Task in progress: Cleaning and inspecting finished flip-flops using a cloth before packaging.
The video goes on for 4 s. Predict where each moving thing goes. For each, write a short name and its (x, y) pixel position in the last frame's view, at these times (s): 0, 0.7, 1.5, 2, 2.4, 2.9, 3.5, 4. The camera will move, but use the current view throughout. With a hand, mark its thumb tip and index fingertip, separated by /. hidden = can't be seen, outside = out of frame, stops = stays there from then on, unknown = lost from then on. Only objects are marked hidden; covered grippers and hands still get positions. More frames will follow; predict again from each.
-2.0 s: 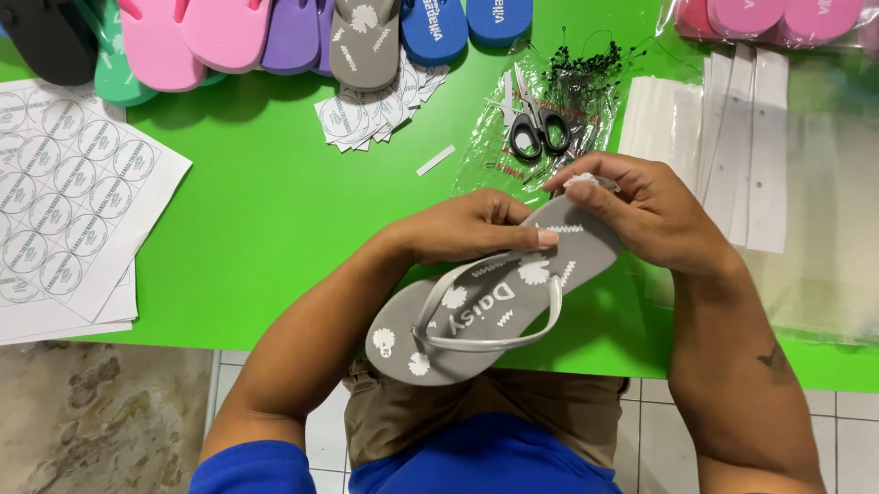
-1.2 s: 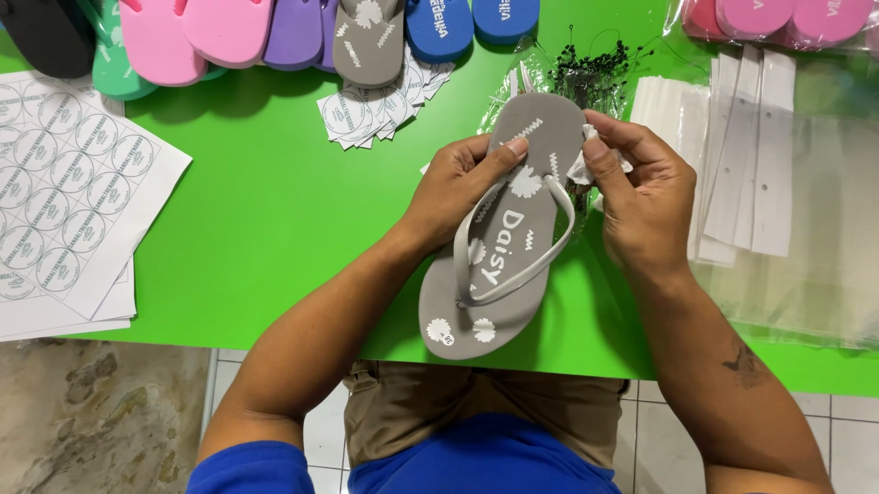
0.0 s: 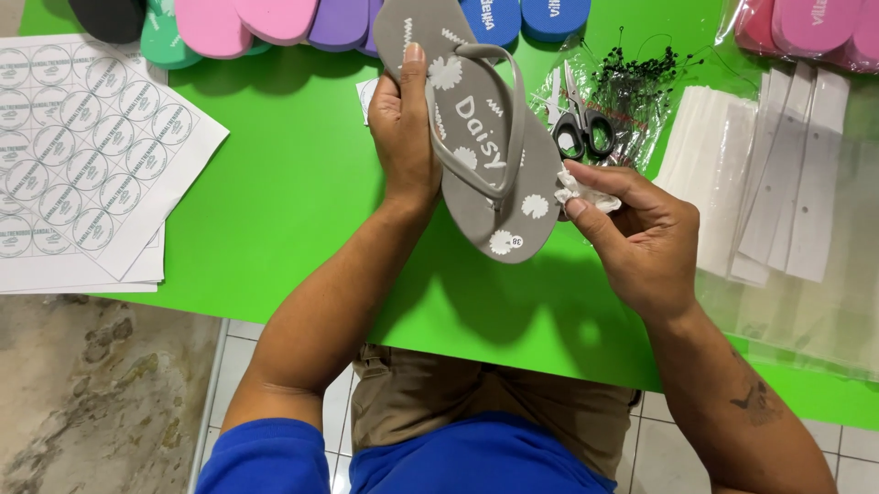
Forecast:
gray Daisy flip-flop: (474, 123) (504, 69) (664, 148) (606, 76) (626, 113) (541, 173) (532, 184) (450, 184)
crumpled white cloth: (582, 193) (612, 207) (842, 172) (651, 190) (669, 196) (623, 229) (603, 229) (553, 256)
left hand: (413, 50)/(433, 66) (427, 53)/(415, 42) (556, 196)/(565, 187) (579, 167)/(554, 164) (611, 214)/(591, 197) (534, 88)/(522, 120) (534, 83)/(511, 106) (462, 47)/(467, 91)
right hand: (571, 203)/(575, 166) (632, 158)/(597, 188) (826, 99)/(783, 133) (603, 153)/(618, 163) (666, 141)/(654, 173) (590, 192)/(595, 216) (559, 213)/(577, 225) (508, 260)/(522, 251)

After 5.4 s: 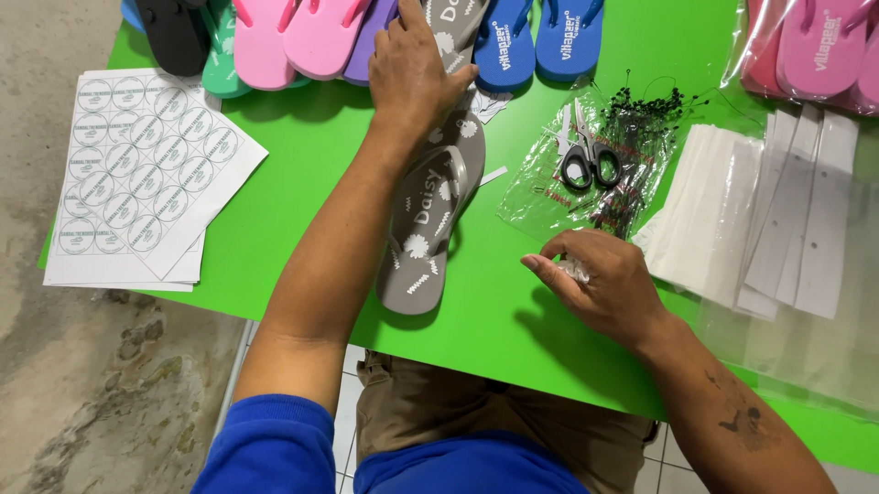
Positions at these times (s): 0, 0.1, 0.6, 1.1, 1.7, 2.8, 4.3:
gray Daisy flip-flop: (453, 19) (457, 19) (640, 103) (623, 177) (581, 214) (587, 234) (563, 169)
crumpled white cloth: (573, 268) (573, 270) (690, 216) (701, 225) (711, 205) (645, 221) (659, 198)
left hand: (478, 69)/(410, 5) (465, 68)/(414, 10) (612, 198)/(568, 77) (599, 146)/(612, 130) (618, 174)/(593, 161) (623, 192)/(617, 182) (539, 146)/(535, 117)
right hand: (530, 265)/(545, 261) (530, 265)/(544, 260) (687, 177)/(662, 153) (655, 200)/(646, 219) (751, 183)/(707, 172) (649, 174)/(626, 248) (657, 184)/(672, 146)

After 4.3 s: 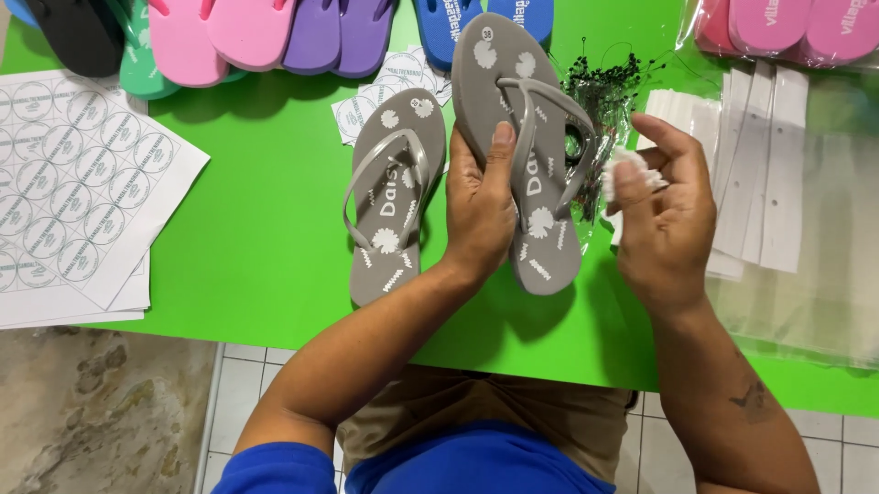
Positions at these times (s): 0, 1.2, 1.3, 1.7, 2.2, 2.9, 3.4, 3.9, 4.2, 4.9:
gray Daisy flip-flop: (529, 154) (569, 196) (565, 190) (539, 165) (552, 167) (521, 168) (575, 189) (578, 197) (544, 181) (527, 175)
crumpled white cloth: (629, 176) (622, 192) (625, 202) (596, 209) (636, 205) (620, 181) (634, 198) (643, 200) (615, 219) (538, 219)
left hand: (502, 130)/(495, 98) (567, 164)/(571, 128) (554, 155)/(557, 124) (515, 124)/(517, 99) (499, 120)/(540, 97) (477, 126)/(556, 134) (584, 188)/(573, 104) (584, 180)/(587, 109) (539, 144)/(532, 94) (524, 139)/(502, 81)
right hand: (627, 162)/(638, 120) (650, 161)/(603, 179) (649, 164)/(606, 199) (614, 193)/(580, 204) (607, 210)/(610, 207) (610, 174)/(602, 177) (645, 175)/(603, 175) (664, 159)/(637, 189) (653, 191)/(601, 204) (548, 226)/(546, 209)

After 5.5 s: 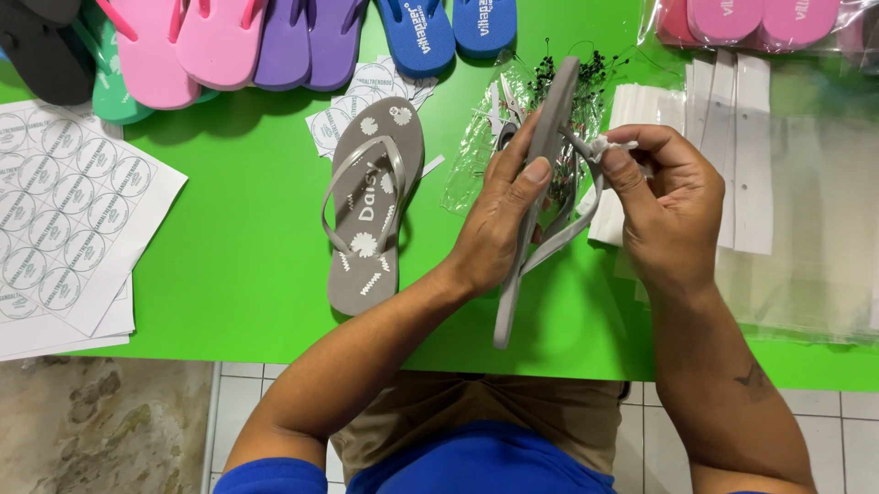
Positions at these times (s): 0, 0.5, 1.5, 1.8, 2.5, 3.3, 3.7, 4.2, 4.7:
gray Daisy flip-flop: (536, 203) (547, 224) (516, 205) (524, 196) (551, 235) (551, 223) (548, 225) (552, 227) (545, 220)
crumpled white cloth: (607, 147) (578, 165) (515, 203) (546, 214) (583, 154) (622, 138) (572, 187) (556, 196) (606, 129)
left hand: (536, 167)/(539, 108) (567, 173)/(578, 127) (504, 148)/(496, 128) (495, 146)/(508, 121) (591, 240)/(591, 183) (596, 233)/(593, 189) (583, 241)/(582, 188) (580, 243)/(577, 211) (576, 194)/(589, 173)
right hand: (607, 150)/(608, 140) (609, 140)/(576, 172) (529, 214)/(514, 201) (558, 212)/(548, 211) (568, 171)/(590, 137) (613, 135)/(633, 131) (573, 195)/(596, 173) (557, 195)/(569, 187) (611, 145)/(618, 120)

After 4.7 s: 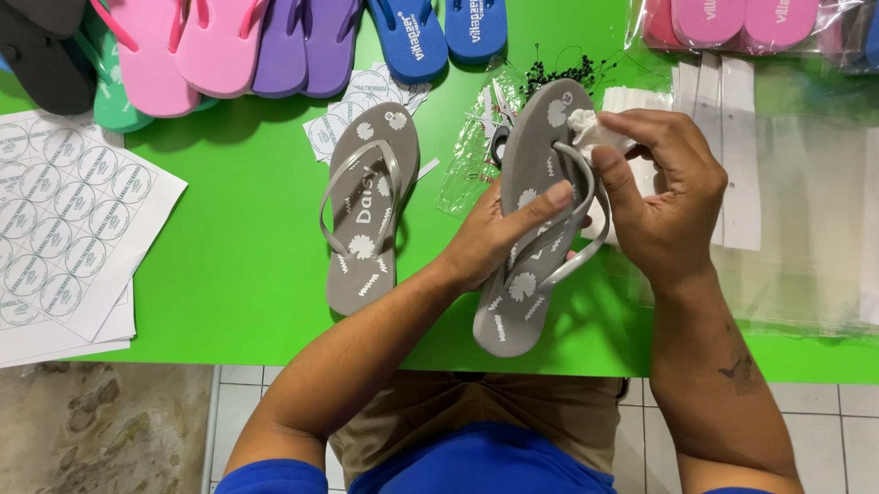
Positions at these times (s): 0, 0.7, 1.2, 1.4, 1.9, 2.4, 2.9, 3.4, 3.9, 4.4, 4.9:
gray Daisy flip-flop: (537, 220) (538, 212) (539, 212) (534, 205) (527, 199) (523, 190) (505, 164) (460, 145) (496, 156) (516, 177) (561, 233)
crumpled white cloth: (593, 130) (598, 144) (584, 153) (559, 192) (641, 135) (549, 184) (537, 218) (507, 232) (591, 157) (543, 181) (676, 112)
left hand: (566, 193)/(580, 173) (526, 159)/(554, 162) (529, 165)/(564, 175) (514, 157)/(548, 160) (492, 135)/(570, 153) (472, 143)/(528, 130) (453, 142)/(514, 122) (404, 119)/(476, 96) (410, 118)/(437, 107) (471, 123)/(527, 135) (554, 206)/(568, 205)
right hand: (599, 146)/(605, 121) (593, 151)/(616, 136) (568, 187)/(589, 150) (553, 206)/(569, 185) (633, 135)/(659, 122) (545, 193)/(570, 179) (507, 217)/(523, 202) (505, 239)/(511, 227) (586, 162)/(608, 152) (550, 185)/(561, 170) (686, 106)/(700, 98)

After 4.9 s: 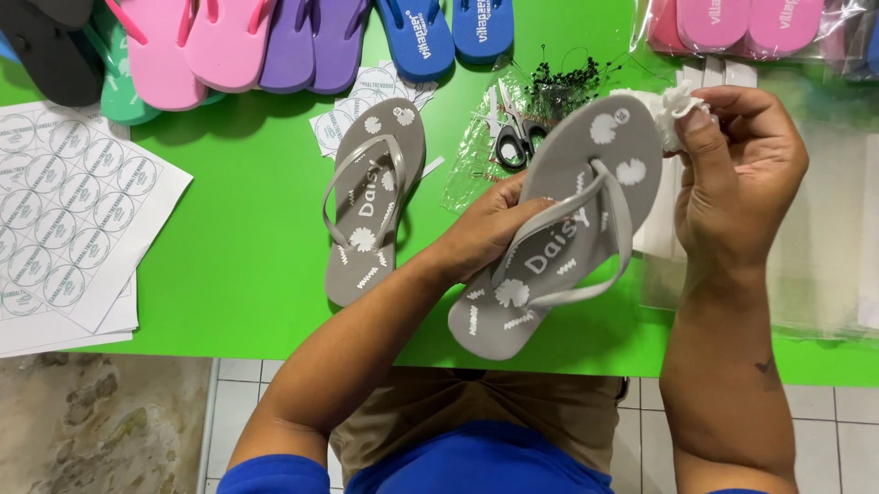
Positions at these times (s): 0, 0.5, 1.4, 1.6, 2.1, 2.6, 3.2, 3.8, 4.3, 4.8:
gray Daisy flip-flop: (563, 231) (549, 248) (493, 174) (475, 162) (419, 131) (484, 119) (533, 285) (531, 246) (515, 196) (473, 145)
crumpled white cloth: (679, 113) (662, 129) (561, 176) (541, 206) (530, 198) (639, 133) (602, 183) (644, 129) (576, 157) (576, 185)
left hand: (557, 204)/(570, 203) (568, 199)/(584, 194) (468, 121)/(478, 115) (445, 93)/(445, 128) (359, 106)/(354, 81) (278, 132)/(371, 61) (571, 244)/(569, 265) (544, 184)/(549, 203) (498, 130)/(514, 146) (419, 97)/(432, 93)
right hand: (689, 107)/(702, 98) (651, 128)/(662, 122) (559, 184)/(573, 170) (539, 201)/(548, 183) (539, 214)/(542, 205) (633, 145)/(649, 126) (603, 185)/(598, 172) (639, 135)/(637, 121) (570, 174)/(581, 151) (577, 195)/(579, 177)

